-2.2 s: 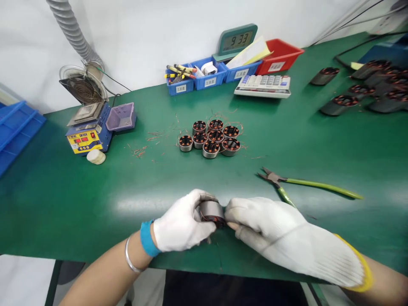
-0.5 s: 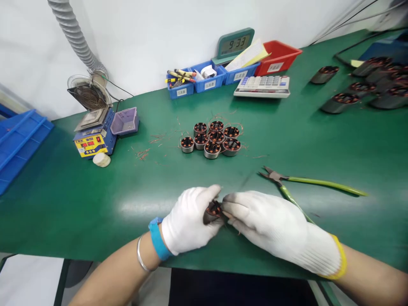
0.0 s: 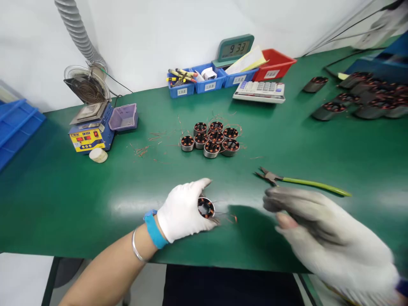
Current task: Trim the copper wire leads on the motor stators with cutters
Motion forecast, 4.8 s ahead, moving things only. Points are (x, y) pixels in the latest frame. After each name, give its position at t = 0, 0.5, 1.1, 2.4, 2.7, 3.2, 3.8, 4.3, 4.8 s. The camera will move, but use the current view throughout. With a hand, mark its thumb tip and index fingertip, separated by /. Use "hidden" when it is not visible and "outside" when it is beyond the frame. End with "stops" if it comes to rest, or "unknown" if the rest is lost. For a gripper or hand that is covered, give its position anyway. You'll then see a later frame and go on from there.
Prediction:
copper-wound motor stator: (205, 208) (209, 212) (210, 214) (208, 216) (209, 218) (209, 222) (209, 222) (211, 225) (211, 225)
left hand: (218, 224)/(209, 184) (222, 225)/(202, 206) (219, 234)/(213, 187) (217, 232)/(210, 209) (214, 225)/(211, 211) (214, 230)/(216, 216) (216, 234)/(216, 219) (222, 237)/(218, 222) (219, 237)/(218, 223)

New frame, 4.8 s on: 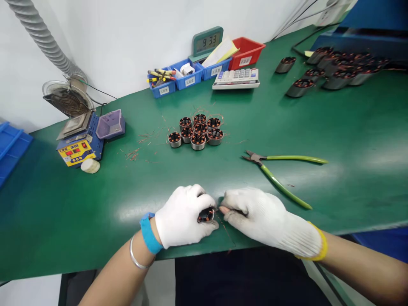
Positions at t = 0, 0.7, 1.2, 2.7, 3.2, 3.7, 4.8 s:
copper-wound motor stator: (206, 214) (205, 204) (199, 213) (213, 217) (215, 215) (212, 217) (206, 208)
left hand: (214, 224)/(212, 212) (211, 207)/(209, 214) (204, 235)/(199, 204) (206, 188)/(228, 225) (233, 231)/(225, 222) (218, 230)/(221, 220) (194, 214)/(205, 209)
right hand: (221, 207)/(229, 216) (221, 220)/(229, 227) (225, 220)/(205, 210) (223, 214)/(239, 220) (226, 211)/(243, 219) (225, 213)/(229, 224) (270, 224)/(256, 224)

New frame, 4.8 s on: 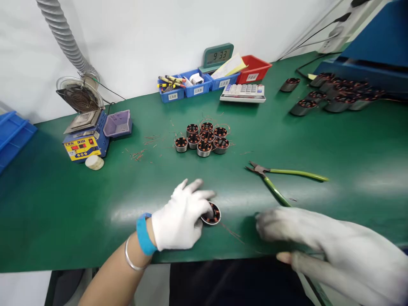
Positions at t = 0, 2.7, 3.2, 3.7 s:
copper-wound motor stator: (211, 214) (197, 200) (194, 197) (195, 197)
green-handled wire cutters: (271, 176) (265, 176) (282, 172) (234, 218)
left hand: (198, 219)/(210, 215) (198, 202)/(197, 203) (198, 197)/(196, 199) (196, 198)/(196, 199)
right hand: (274, 235)/(259, 235) (287, 201)/(285, 171) (283, 182)/(278, 160) (248, 242)/(221, 218)

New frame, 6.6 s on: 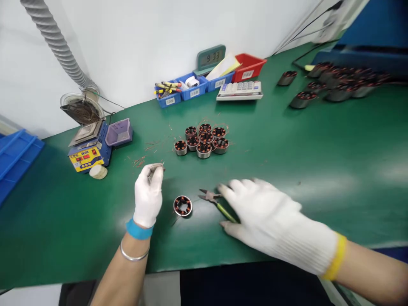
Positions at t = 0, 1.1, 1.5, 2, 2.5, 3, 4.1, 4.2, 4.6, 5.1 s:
copper-wound motor stator: (204, 150) (204, 149) (196, 216) (204, 209) (205, 212) (203, 209) (203, 210) (202, 211) (202, 213) (208, 208)
green-handled wire cutters: (221, 203) (229, 195) (229, 195) (235, 191) (234, 184) stops
left hand: (161, 166)/(164, 167) (174, 171)/(171, 166) (194, 242)/(190, 179) (212, 229)/(199, 171) (211, 224)/(203, 172) (213, 229)/(197, 169) (207, 224)/(203, 174) (207, 226)/(203, 175) (193, 216)/(182, 166) (224, 223)/(199, 174)
right hand: (218, 214)/(213, 190) (204, 155)/(204, 151) (205, 221)/(196, 214) (241, 191)/(235, 182) unknown

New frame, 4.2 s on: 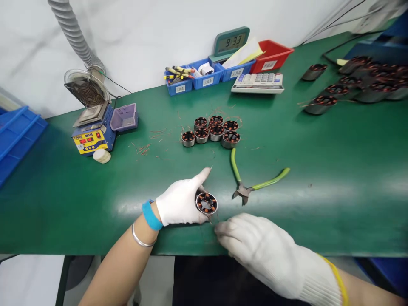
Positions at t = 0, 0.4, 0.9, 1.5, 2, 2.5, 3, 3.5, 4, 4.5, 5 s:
copper-wound motor stator: (206, 203) (206, 204) (212, 201) (205, 200) (207, 202) (208, 204) (211, 206) (212, 204) (213, 205) (209, 213) (208, 211)
left hand: (209, 218)/(210, 168) (197, 207)/(189, 156) (227, 216)/(206, 166) (217, 211)/(203, 167) (216, 213)/(211, 199) (217, 212)/(212, 201) (219, 209)/(214, 202) (217, 206)/(213, 202) (217, 202)/(216, 206) (216, 201)/(213, 191) (212, 221)/(202, 209)
right hand: (236, 238)/(225, 244) (216, 192)/(210, 182) (226, 190)/(221, 190) (215, 197)/(212, 189) (241, 197)/(238, 203) (240, 207)/(231, 192) (234, 225)/(244, 235) (223, 199)/(227, 207) (226, 199)/(228, 207) (230, 223)/(221, 209) (216, 213)/(212, 202)

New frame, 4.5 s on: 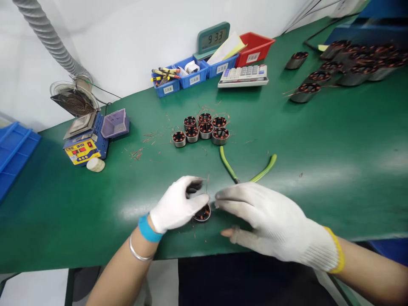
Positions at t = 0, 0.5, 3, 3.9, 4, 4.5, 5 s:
copper-wound motor stator: (202, 212) (202, 210) (201, 197) stops
left hand: (208, 200)/(206, 189) (207, 219)/(195, 209) (217, 201)/(194, 171) (205, 208)/(192, 161) (204, 209)/(191, 161) (207, 208)/(196, 163) (204, 208)/(189, 158)
right hand: (222, 220)/(213, 207) (209, 212)/(206, 201) (219, 177)/(207, 162) (216, 186)/(203, 184) (210, 179)/(202, 182) (223, 194)/(215, 182) (207, 166)/(207, 168)

